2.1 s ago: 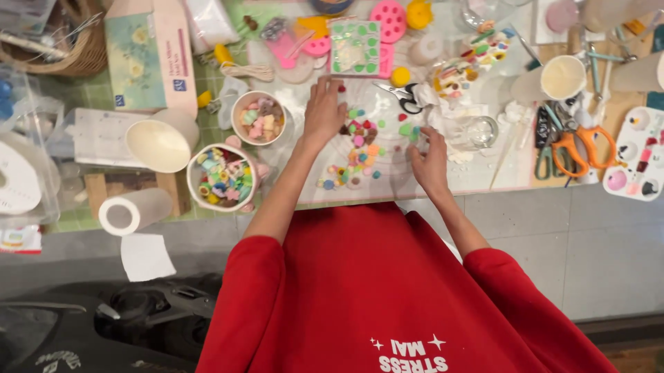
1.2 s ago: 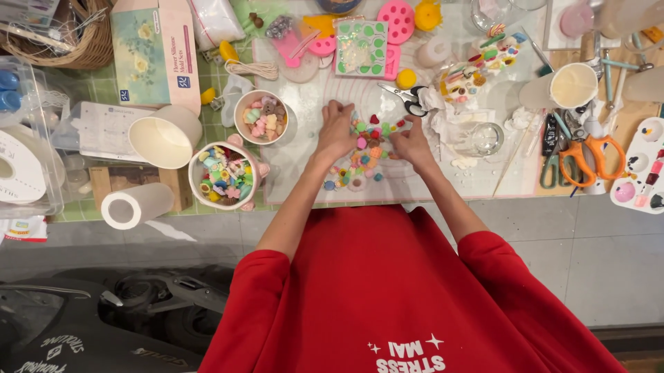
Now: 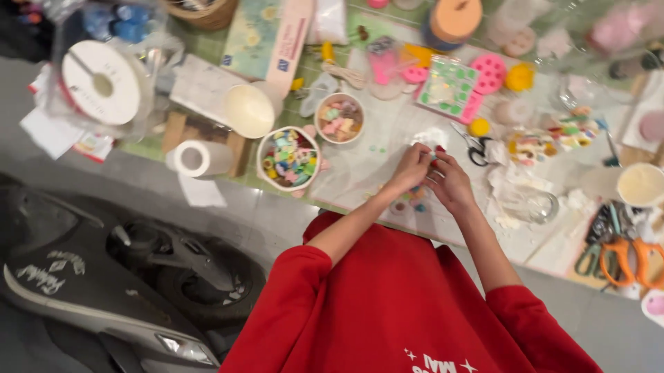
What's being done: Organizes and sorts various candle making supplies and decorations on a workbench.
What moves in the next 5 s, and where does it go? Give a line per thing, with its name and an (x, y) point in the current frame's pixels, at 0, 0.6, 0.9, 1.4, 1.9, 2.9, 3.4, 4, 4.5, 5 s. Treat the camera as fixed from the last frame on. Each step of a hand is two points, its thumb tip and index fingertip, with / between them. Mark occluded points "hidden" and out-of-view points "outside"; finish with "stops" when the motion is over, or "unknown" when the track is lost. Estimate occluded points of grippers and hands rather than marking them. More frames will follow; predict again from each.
bunch of colorful wax decorations: (433, 161) (283, 135) (282, 143) (397, 179) (397, 179) (422, 162) (450, 157) (425, 177) (297, 137) (410, 172)
left hand: (429, 154)/(429, 152) (274, 133)/(276, 126) (253, 133)/(258, 124) (276, 128)/(282, 117) (377, 143)/(393, 122) (412, 191)/(422, 158) (405, 188)/(422, 163) (402, 163)/(405, 157) (288, 120)/(284, 113) (307, 128)/(314, 119)
right hand: (438, 161)/(432, 152) (288, 139)/(282, 125) (302, 143)/(296, 131) (309, 163)/(300, 149) (421, 162)/(421, 148) (431, 158)/(429, 143) (458, 160)/(458, 149) (441, 167)/(430, 166) (313, 116)/(294, 119) (352, 128)/(341, 122)

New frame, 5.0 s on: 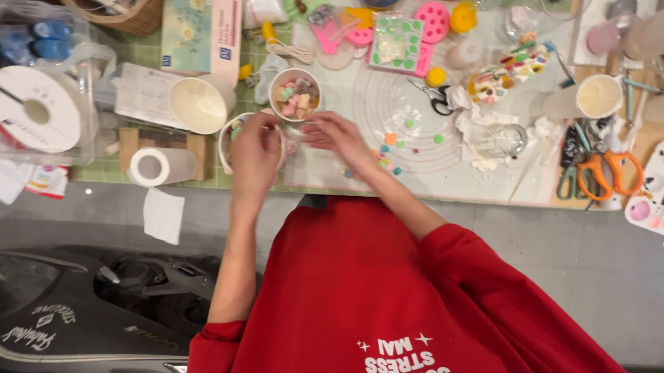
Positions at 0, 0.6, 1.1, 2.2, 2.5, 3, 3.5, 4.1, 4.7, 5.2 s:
bunch of colorful wax decorations: (386, 155) (385, 167) (386, 164) (280, 143) (253, 139) (260, 141) (380, 147) (380, 147) (383, 147) (386, 147)
left hand: (274, 132)/(278, 121) (376, 192)/(367, 152) (375, 185)/(380, 150) (269, 155)/(270, 132) (241, 157)/(237, 126) (256, 156)/(242, 126) (218, 162)/(219, 133) (281, 151)/(281, 137) (358, 161)/(365, 136) (375, 163)/(381, 135)
right hand: (320, 122)/(308, 119) (423, 157)/(433, 142) (392, 169)/(395, 162) (289, 136)/(280, 133) (266, 138)/(258, 129) (272, 147)/(266, 133) (301, 140)/(293, 131) (417, 145)/(417, 135) (396, 148)/(398, 132) (394, 145)/(394, 136)

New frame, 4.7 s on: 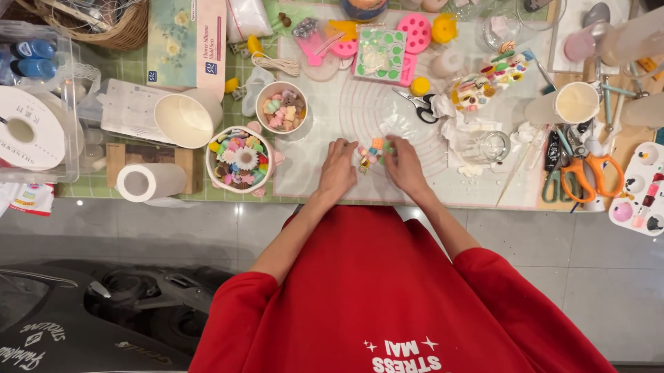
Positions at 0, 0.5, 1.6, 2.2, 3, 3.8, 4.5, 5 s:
bunch of colorful wax decorations: (372, 153) (376, 153) (374, 140) (237, 158) (225, 160) (245, 157) stops
left hand: (349, 168)/(355, 142) (366, 169)/(371, 141) (389, 159)/(393, 136) (181, 177)/(178, 169) (184, 162)/(197, 150) (234, 159)/(227, 149) (363, 162)/(364, 147) (351, 153)/(358, 147)
right hand: (386, 154)/(387, 137) (385, 151)/(385, 142) (382, 129)/(374, 131) (229, 145)/(218, 152) (208, 155)/(204, 162) (376, 164)/(383, 139) (390, 159)/(384, 154) (394, 163)/(398, 159)

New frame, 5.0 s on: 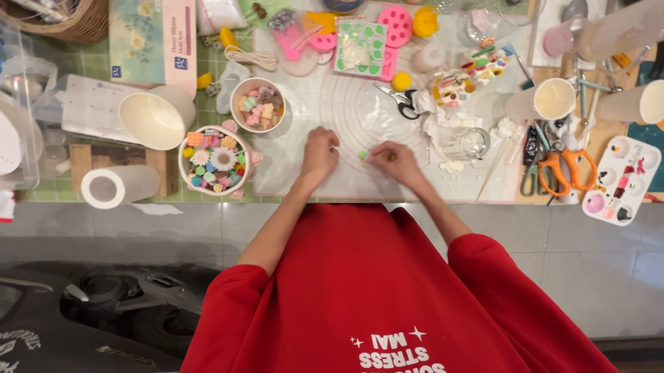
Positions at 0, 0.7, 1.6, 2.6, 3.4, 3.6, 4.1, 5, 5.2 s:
pink and white ceramic bowl: (215, 161) (215, 161) (215, 161) (215, 161) (219, 158) (219, 157) (235, 165) outside outside
left hand: (328, 150)/(335, 145) (196, 166)/(186, 158) (173, 164)/(169, 154) (178, 173)/(172, 159) (186, 178)/(182, 158) (182, 168)/(180, 155) (205, 183)/(196, 160) outside (346, 30)/(347, 25)
right hand: (372, 160)/(376, 156) (365, 159)/(365, 148) (342, 162)/(344, 155) (211, 186)/(196, 177) (258, 170)/(257, 148) (239, 173)/(254, 147) (259, 171)/(258, 150) outside outside

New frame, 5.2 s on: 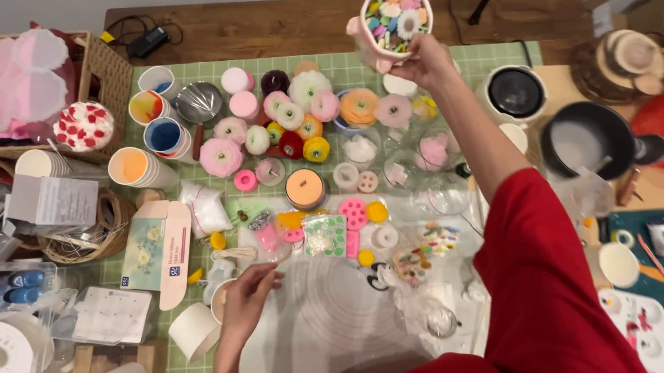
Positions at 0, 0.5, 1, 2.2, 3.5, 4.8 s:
pink and white ceramic bowl: (393, 26) (367, 52) (349, 61) stops
paper cup of pastel wax pieces: (224, 300) (224, 300) (224, 300) (238, 299) (487, 59) (443, 82)
empty white paper cup: (195, 332) (195, 332) (195, 332) (167, 356) (360, 137) (391, 71)
left hand: (271, 276)/(275, 267) (266, 262)/(270, 254) (277, 254)/(281, 247) (155, 369)/(153, 349) (347, 104)/(347, 94) (397, 66)/(405, 50)
right hand: (411, 43)/(402, 47) (383, 55)/(382, 60) (384, 66)/(389, 61) (251, 304)/(256, 284) (504, 67)/(501, 68) (472, 89)/(471, 83)

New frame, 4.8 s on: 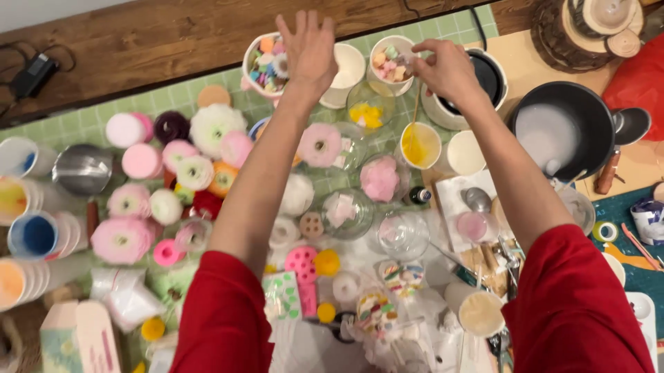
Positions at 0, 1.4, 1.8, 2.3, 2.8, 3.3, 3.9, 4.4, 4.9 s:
small clear bag of pale bits: hidden (292, 340) outside outside hidden hidden hidden hidden hidden
bundle of white candle wicks: (194, 300) (194, 300) (194, 300) (194, 300) (183, 299) (172, 297) (237, 371) (285, 369) (320, 358)
translucent white silicone mold: (182, 329) (182, 329) (182, 329) (182, 329) hidden hidden outside (161, 343) (173, 337)
left hand: (323, 50)/(327, 28) outside/(278, 368) outside outside (183, 319)/(185, 297) (182, 310)/(186, 301) outside (142, 371)/(139, 352) (227, 270)/(217, 259)
right hand: (415, 61)/(414, 51) (302, 342)/(297, 329) outside outside outside/(284, 369) (287, 371)/(284, 356) outside/(223, 362) (283, 367)/(279, 352) (315, 360)/(310, 350)

